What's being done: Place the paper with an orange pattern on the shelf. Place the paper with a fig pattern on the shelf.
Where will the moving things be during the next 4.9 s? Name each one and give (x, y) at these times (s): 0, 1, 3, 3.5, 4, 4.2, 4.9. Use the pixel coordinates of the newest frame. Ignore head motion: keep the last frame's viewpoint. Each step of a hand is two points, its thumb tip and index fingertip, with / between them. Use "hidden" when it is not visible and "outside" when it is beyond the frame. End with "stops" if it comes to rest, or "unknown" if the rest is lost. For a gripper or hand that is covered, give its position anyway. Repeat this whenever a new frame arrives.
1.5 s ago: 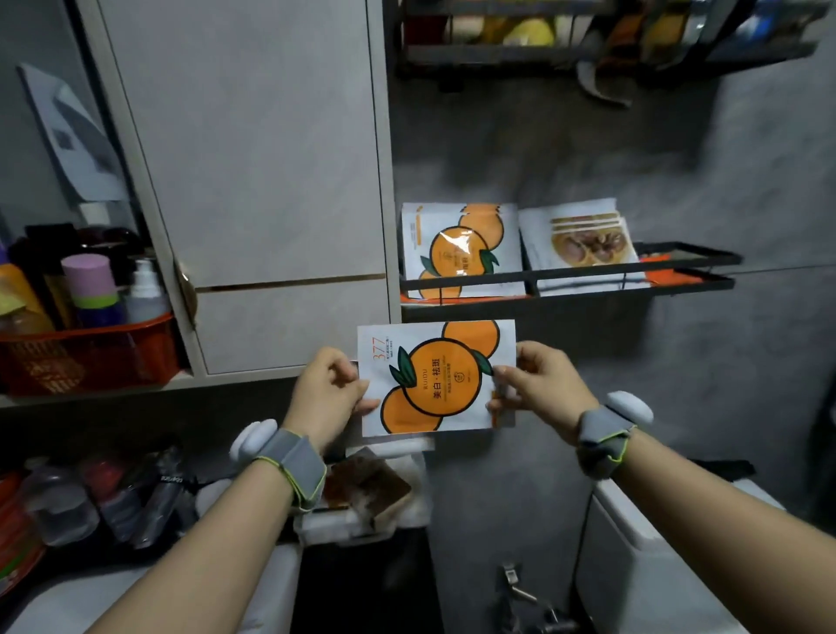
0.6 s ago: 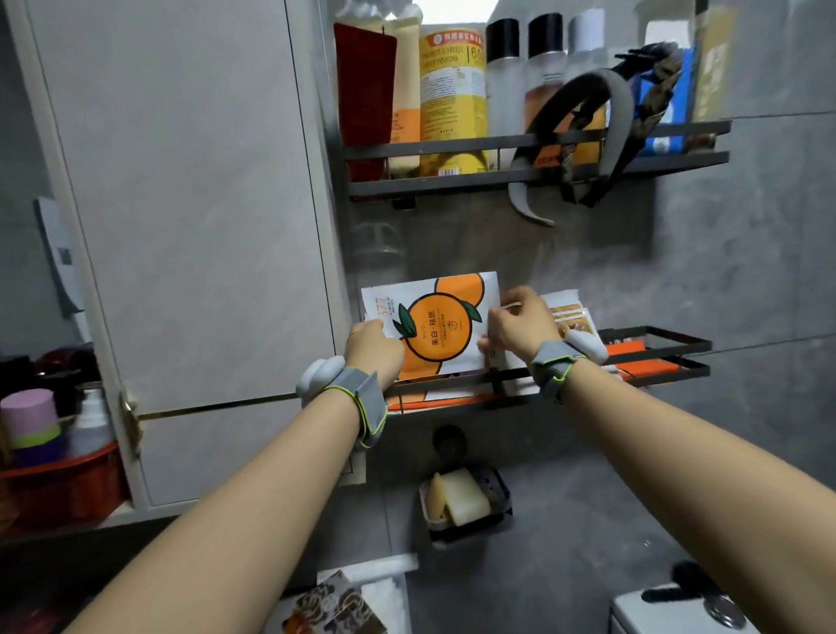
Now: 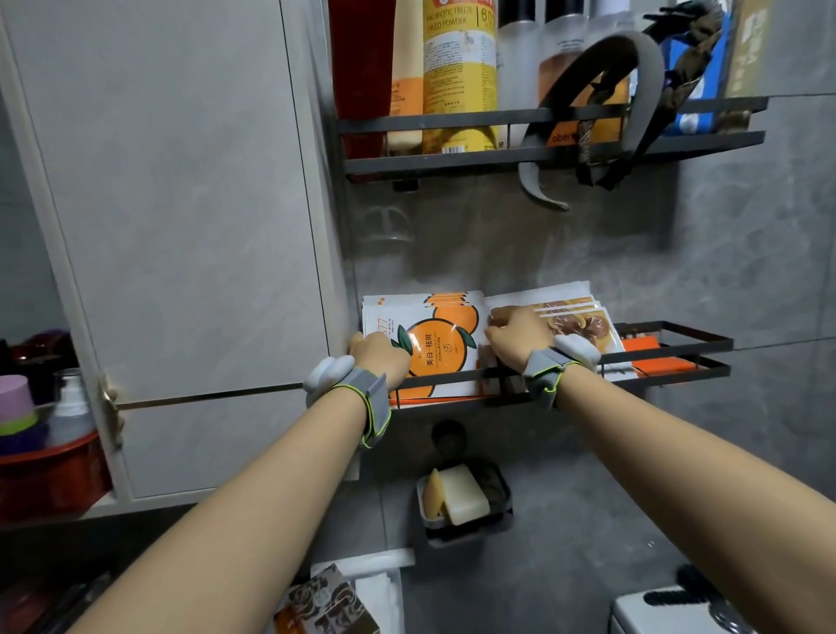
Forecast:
left hand: (386, 355)/(381, 351) (318, 458)/(332, 447) outside unknown
right hand: (492, 328)/(489, 334) (334, 445)/(320, 439) outside outside outside outside outside

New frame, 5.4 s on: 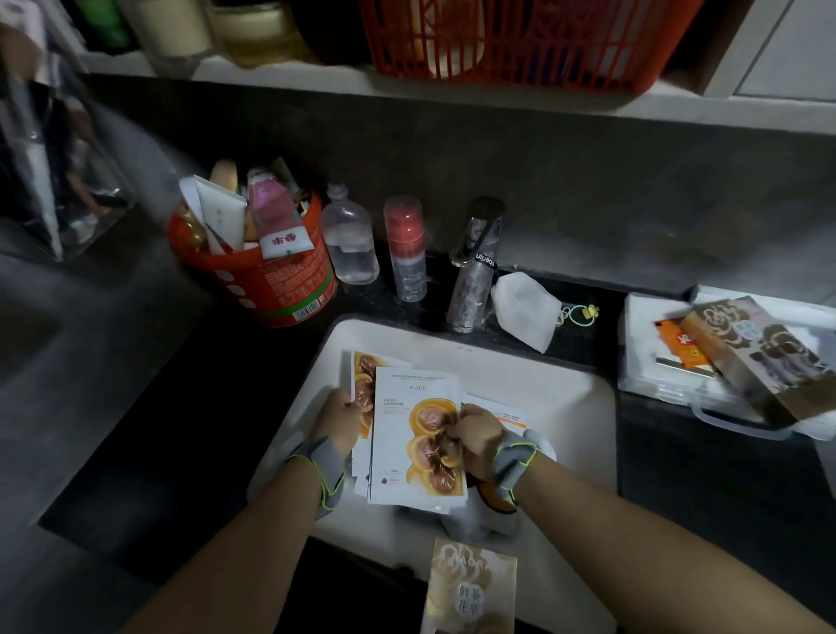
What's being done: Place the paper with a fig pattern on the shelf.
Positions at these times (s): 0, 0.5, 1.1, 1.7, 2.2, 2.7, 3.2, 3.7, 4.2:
fig-pattern mask packets: (415, 437) (407, 435) (684, 422) (768, 490) (787, 505) (776, 541) (760, 522) (754, 517) (788, 498)
left hand: (352, 406)/(355, 412) (378, 388)/(384, 380) (646, 427)/(638, 357) (740, 517)/(704, 439) (719, 456)/(719, 454) (757, 502)/(748, 473) (660, 481)/(682, 479) (662, 482)/(680, 461) (703, 465)/(690, 431)
right hand: (454, 438)/(448, 427) (440, 410)/(440, 411) (723, 415)/(719, 374) (810, 502)/(808, 442) outside (831, 570)/(803, 526) (834, 560)/(821, 529) (830, 542)/outside outside

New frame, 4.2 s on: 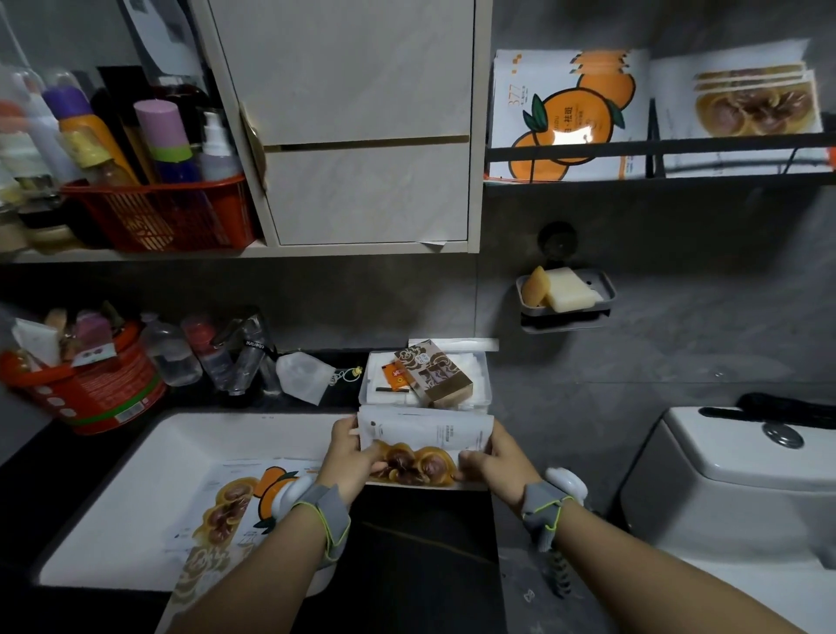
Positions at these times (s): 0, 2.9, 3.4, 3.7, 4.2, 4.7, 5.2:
fig-pattern mask packets: (423, 448) (756, 91) (759, 95) (760, 94) (763, 92) (769, 86) (729, 81)
left hand: (377, 442)/(367, 421) (671, 123)/(679, 60) (680, 121)/(697, 42) (674, 136)/(678, 55) (699, 136)/(700, 34) (737, 106)/(718, 19) (707, 112)/(691, 13)
right hand: (461, 455)/(463, 422) (755, 139)/(753, 102) (760, 133)/(819, 77) (760, 135)/(811, 78) (758, 136)/(814, 76) (761, 93)/(834, 52) (706, 94)/(733, 61)

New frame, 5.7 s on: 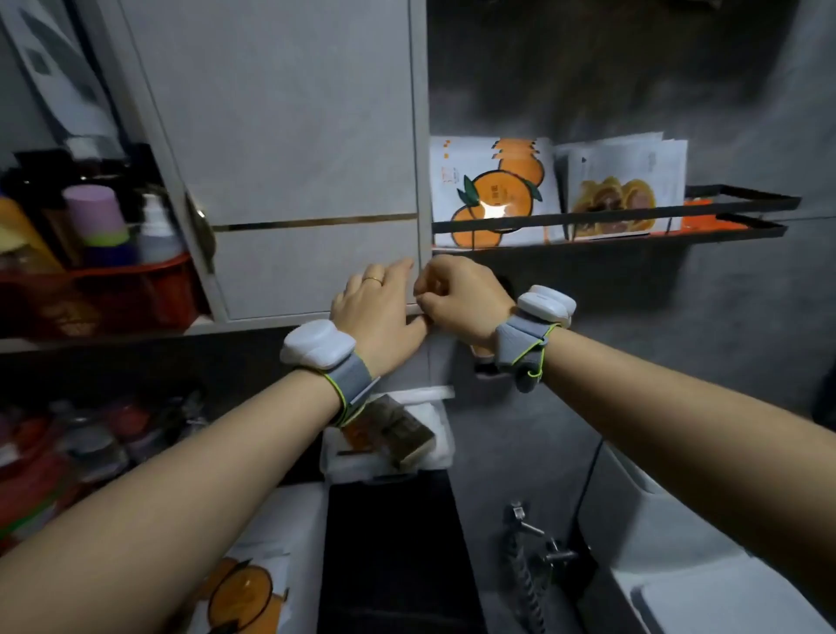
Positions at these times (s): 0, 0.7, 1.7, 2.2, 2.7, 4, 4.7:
fig-pattern mask packets: hidden (96, 632) (145, 618) (149, 616) (169, 616) (184, 605) (206, 574)
left hand: (423, 308)/(408, 250) (189, 485)/(176, 444) outside/(118, 615) outside/(122, 632) outside (161, 601)/(165, 598) (167, 590)/(171, 598)
right hand: (427, 297)/(419, 296) (219, 479)/(219, 463) unknown

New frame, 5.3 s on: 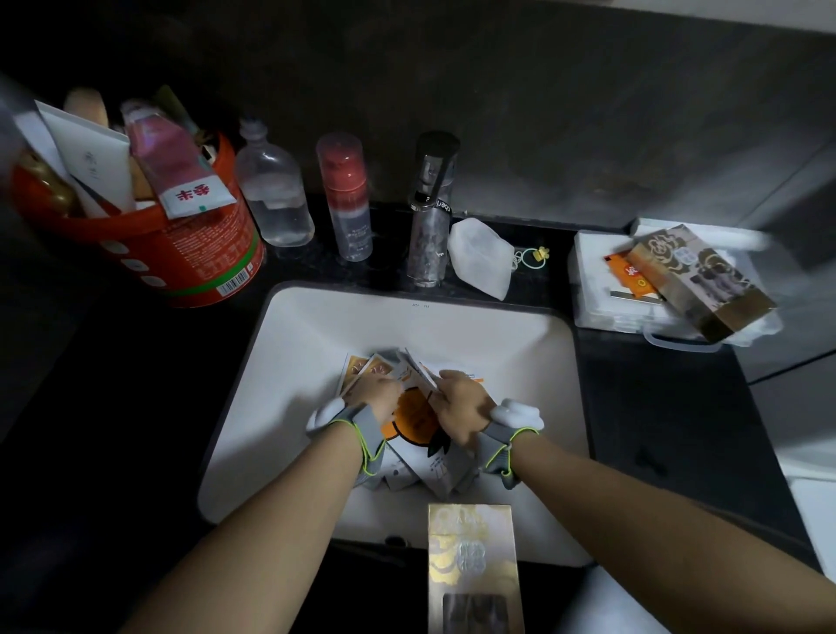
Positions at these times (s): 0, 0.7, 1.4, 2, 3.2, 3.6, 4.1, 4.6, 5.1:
fig-pattern mask packets: (423, 379) (362, 392) (498, 363) (662, 396) outside outside hidden outside outside
left hand: (397, 395)/(414, 397) (325, 383)/(338, 387) (443, 360)/(462, 340) (609, 385)/(620, 332) outside outside unknown
right hand: (437, 390)/(433, 389) (361, 415)/(362, 400) (550, 380)/(547, 350) (736, 426)/(767, 397) outside outside unknown

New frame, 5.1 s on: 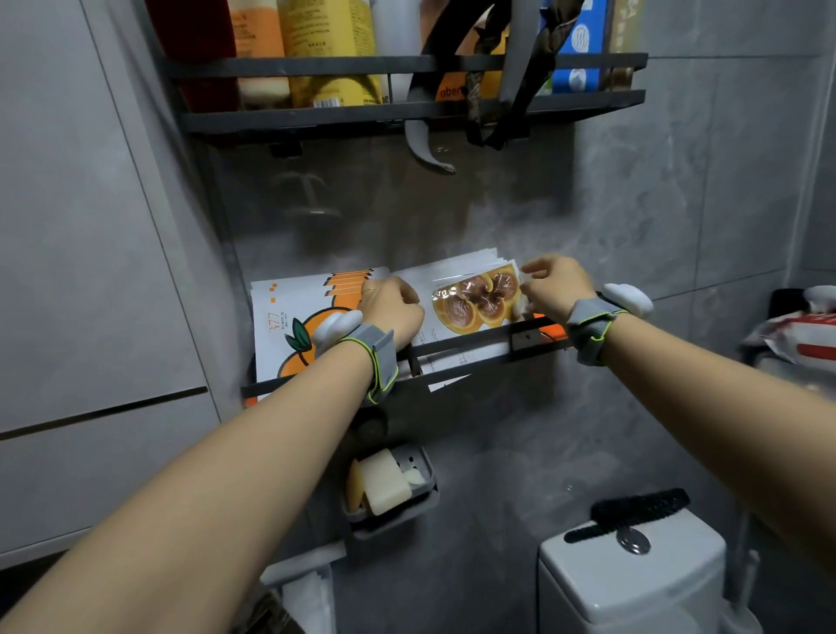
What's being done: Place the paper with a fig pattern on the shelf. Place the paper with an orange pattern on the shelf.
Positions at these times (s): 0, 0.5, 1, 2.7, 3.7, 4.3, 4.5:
left hand: (407, 306)/(415, 300) (380, 318)/(394, 306) (183, 483)/(181, 478) outside outside outside outside
right hand: (526, 284)/(520, 274) (442, 325)/(427, 322) (192, 510)/(174, 519) outside outside outside outside

